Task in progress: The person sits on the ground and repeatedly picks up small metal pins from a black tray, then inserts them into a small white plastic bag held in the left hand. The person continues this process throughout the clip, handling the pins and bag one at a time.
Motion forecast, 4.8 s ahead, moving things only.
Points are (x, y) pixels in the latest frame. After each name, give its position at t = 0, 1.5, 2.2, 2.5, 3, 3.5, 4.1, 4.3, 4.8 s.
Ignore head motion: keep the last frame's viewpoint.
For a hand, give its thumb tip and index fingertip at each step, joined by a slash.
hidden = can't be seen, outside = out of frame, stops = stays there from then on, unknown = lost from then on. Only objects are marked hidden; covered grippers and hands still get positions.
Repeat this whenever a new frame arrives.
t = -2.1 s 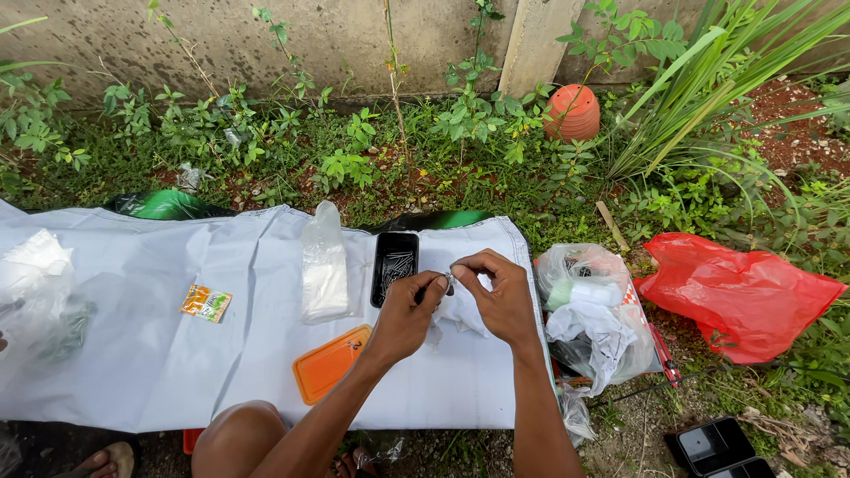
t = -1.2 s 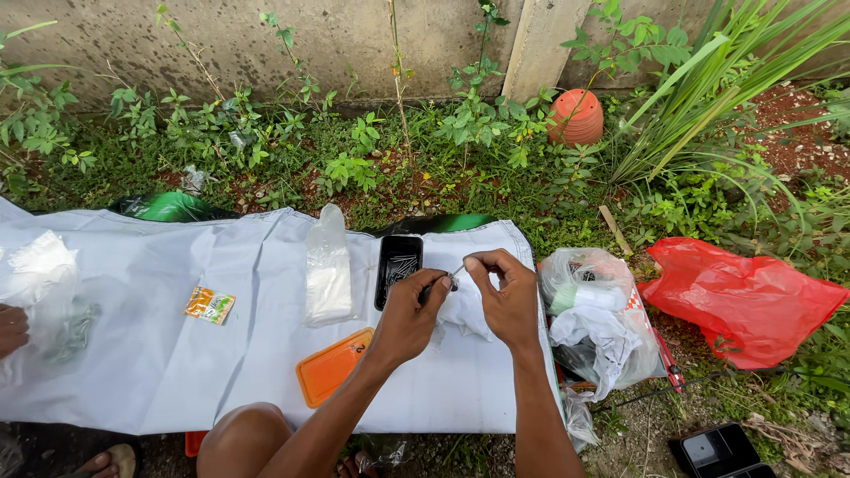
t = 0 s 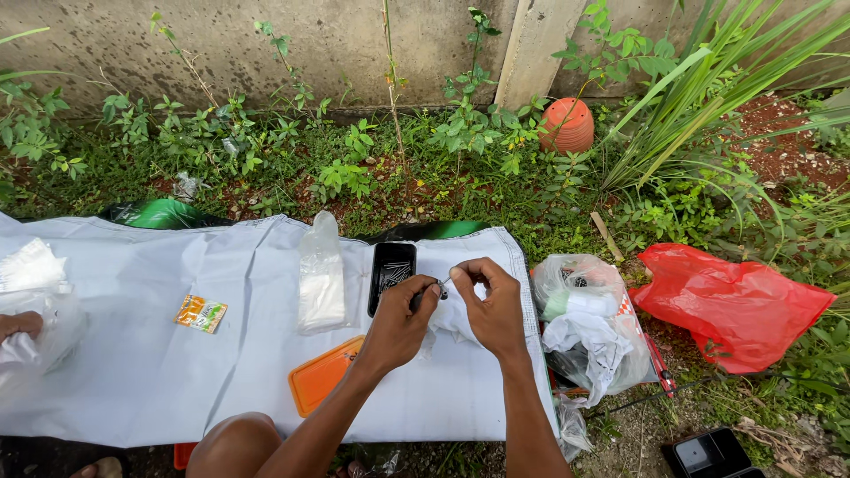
small stained white cloth: (429, 325) (434, 307) (435, 309) (437, 305) (438, 309) (439, 310) (438, 328) (434, 335) (435, 328)
left hand: (431, 287)/(448, 296) (436, 295)/(452, 300) (441, 297)/(452, 300) (441, 296)/(451, 301) (444, 297)/(454, 305) (446, 297)/(456, 308) (441, 294)/(451, 313) (440, 292)/(449, 317) (445, 299)/(454, 314)
right hand: (456, 269)/(453, 276) (462, 270)/(459, 302) (463, 271)/(460, 301) (456, 274)/(455, 305) (461, 271)/(463, 299) (468, 269)/(468, 300) (462, 271)/(462, 302) (460, 282)/(458, 308) (457, 285)/(465, 313)

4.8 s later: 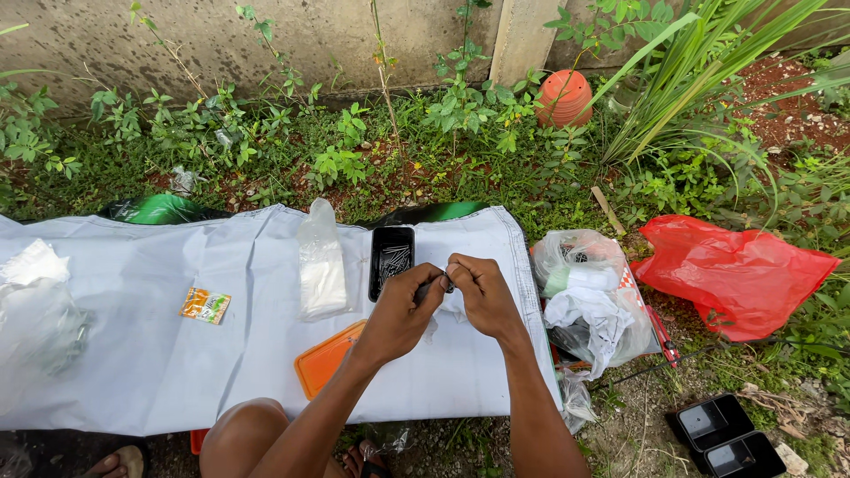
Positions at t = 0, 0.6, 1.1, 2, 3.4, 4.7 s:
thin metal pin: (445, 276) (454, 271) (454, 273) (449, 250) (418, 256) (428, 262)
left hand: (440, 279)/(451, 294) (445, 278)/(453, 288) (446, 281)/(449, 281) (435, 265)/(439, 256) (413, 252)/(420, 248) (423, 261)/(424, 261)
right hand: (452, 264)/(462, 292) (468, 255)/(474, 280) (462, 262)/(470, 284) (477, 242)/(466, 254) (422, 265)/(417, 281) (431, 268)/(423, 285)

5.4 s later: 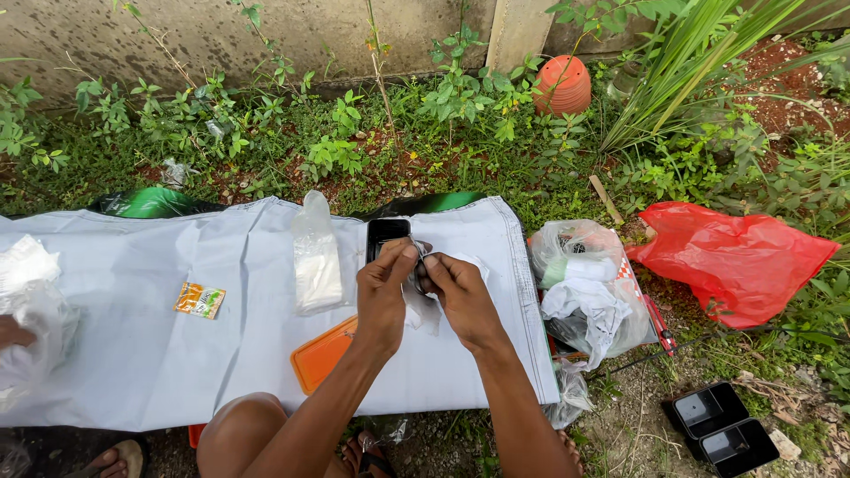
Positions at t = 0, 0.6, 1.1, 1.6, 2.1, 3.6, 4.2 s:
thin metal pin: (421, 251) (411, 247) (417, 252) (408, 249) (410, 252) (403, 265) (410, 256)
left hand: (409, 248)/(423, 246) (404, 243)/(418, 240) (413, 251)/(417, 254) (401, 243)/(402, 237) (408, 250)/(406, 250) (405, 254)/(402, 265) (412, 252)/(411, 255)
right hand: (426, 259)/(415, 280) (421, 256)/(413, 280) (420, 257)/(415, 277) (416, 259)/(414, 268) (414, 264)/(414, 271) (409, 275)/(412, 284) (420, 263)/(411, 279)

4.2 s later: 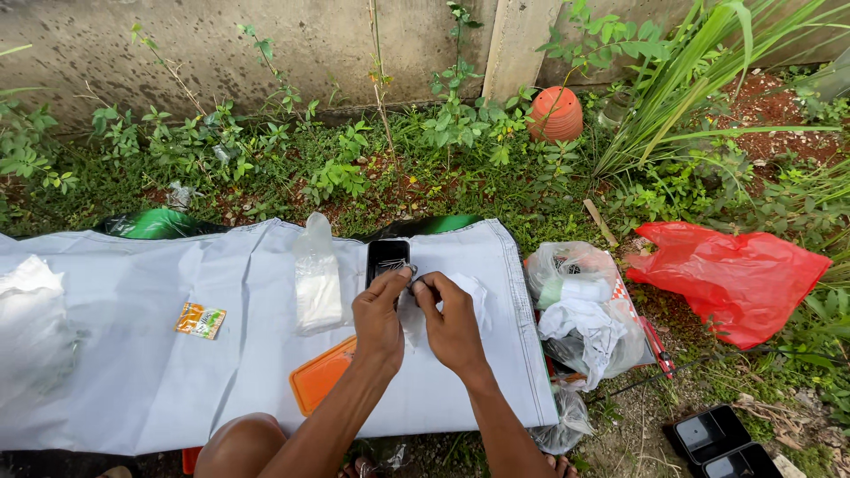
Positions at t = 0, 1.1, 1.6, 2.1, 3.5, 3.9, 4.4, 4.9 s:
small stained white cloth: (408, 308) (405, 314) (398, 311) (408, 314) (428, 320) (428, 320) (436, 331) (410, 324)
thin metal pin: (410, 275) (405, 273) (396, 271) (403, 262) (431, 282) (438, 278) (433, 265) hidden
left hand: (412, 272)/(412, 274) (401, 265)/(400, 272) (389, 262)/(388, 265) (408, 267)/(405, 267) (437, 289)/(438, 291) (436, 289)/(437, 291) (445, 319)/(447, 318) (395, 280)/(391, 274)
right hand: (420, 282)/(412, 298) (412, 282)/(406, 300) (404, 282)/(398, 301) (415, 274)/(406, 290) (433, 268)/(428, 277) (442, 259)/(433, 267) (434, 246)/(431, 249) (486, 225)/(478, 217)

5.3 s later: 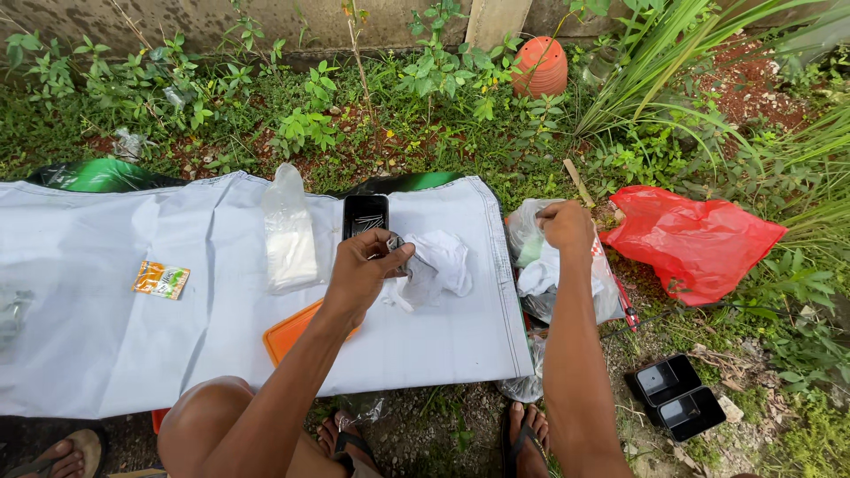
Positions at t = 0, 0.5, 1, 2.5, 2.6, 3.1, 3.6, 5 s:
small stained white cloth: (413, 276) (405, 255) (399, 246) (401, 265) (408, 264) (412, 273) (419, 276) (406, 277)
thin metal pin: hidden hidden hidden (424, 235) (425, 233) (423, 234) (412, 227) (400, 239)
left hand: (412, 247)/(405, 247) (404, 225)/(406, 236) (396, 226)/(399, 221) (401, 230)/(411, 231) (408, 236)/(418, 238) (422, 252)/(421, 243) (413, 233)/(411, 219) (389, 233)/(395, 230)
right hand: (541, 222)/(537, 216) (526, 238)/(527, 230) (531, 228)/(534, 226) (425, 238)/(420, 229) (423, 235)/(427, 224) (435, 225)/(428, 219) (424, 237)/(421, 235) (410, 242)/(403, 253)

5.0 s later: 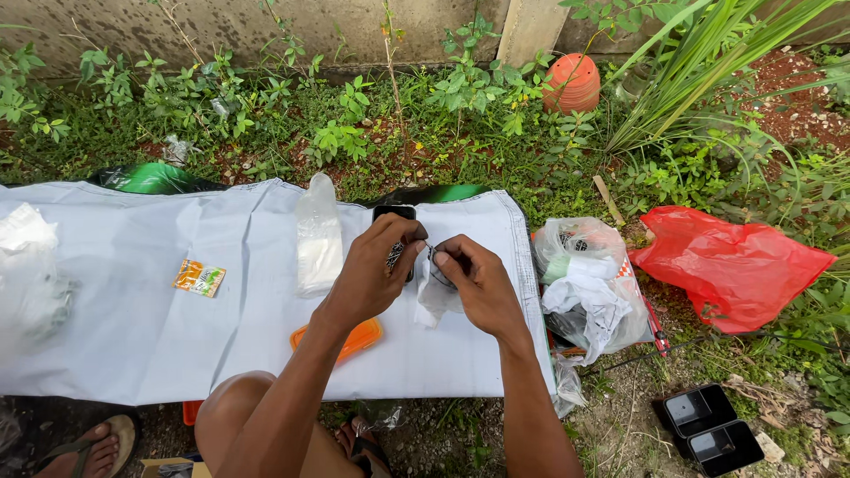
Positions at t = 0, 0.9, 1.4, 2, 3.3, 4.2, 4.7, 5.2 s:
small stained white cloth: (433, 285) (433, 294) (432, 300) (413, 300) (408, 303) (412, 300) (417, 295) (420, 301)
thin metal pin: (429, 248) (423, 257) (416, 260) (404, 247) (414, 249) (416, 246) (414, 240) (424, 241)
left hand: (419, 242)/(425, 239) (421, 236)/(418, 253) (415, 230)/(410, 255) (390, 217)/(386, 248) (405, 224)/(408, 259) (407, 219)/(412, 254) (402, 214)/(403, 245) (418, 225)/(417, 255)
right hand: (438, 252)/(431, 261) (434, 251)/(424, 265) (426, 259)/(417, 277) (419, 257)/(404, 274) (416, 251)/(413, 250) (421, 248)/(420, 247) stops

